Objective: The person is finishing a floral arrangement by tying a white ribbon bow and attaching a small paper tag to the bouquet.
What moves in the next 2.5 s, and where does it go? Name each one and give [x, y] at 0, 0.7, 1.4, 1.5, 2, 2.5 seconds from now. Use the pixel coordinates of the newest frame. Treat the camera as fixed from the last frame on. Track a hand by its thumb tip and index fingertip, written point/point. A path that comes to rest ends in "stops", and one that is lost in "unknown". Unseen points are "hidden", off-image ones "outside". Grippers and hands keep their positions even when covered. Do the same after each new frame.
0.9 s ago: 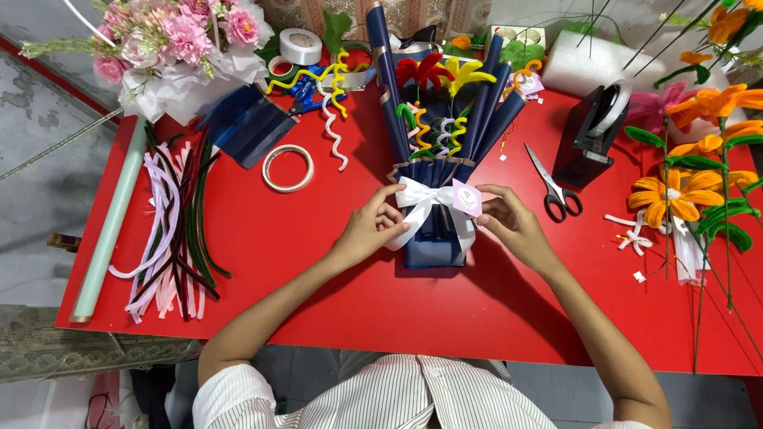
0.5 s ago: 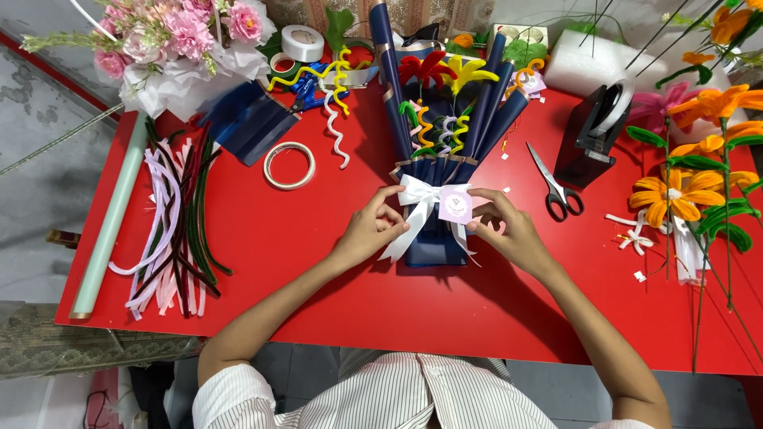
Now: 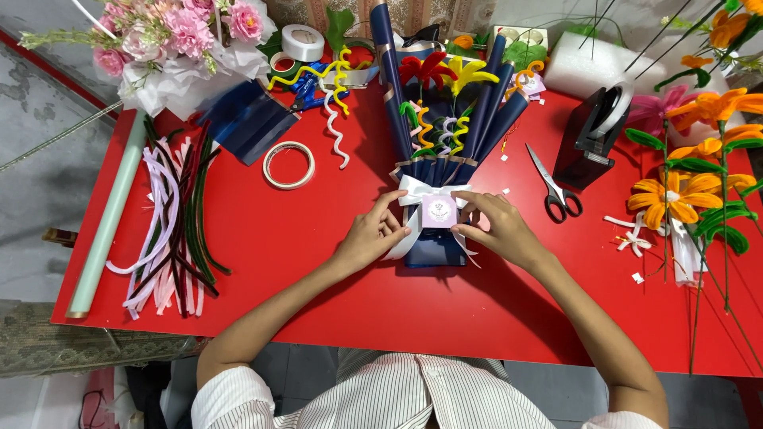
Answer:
left hand: [405, 231]/[406, 193] [418, 240]/[427, 207] [420, 246]/[432, 215] [421, 247]/[430, 213] [416, 237]/[416, 211] [412, 229]/[415, 215]

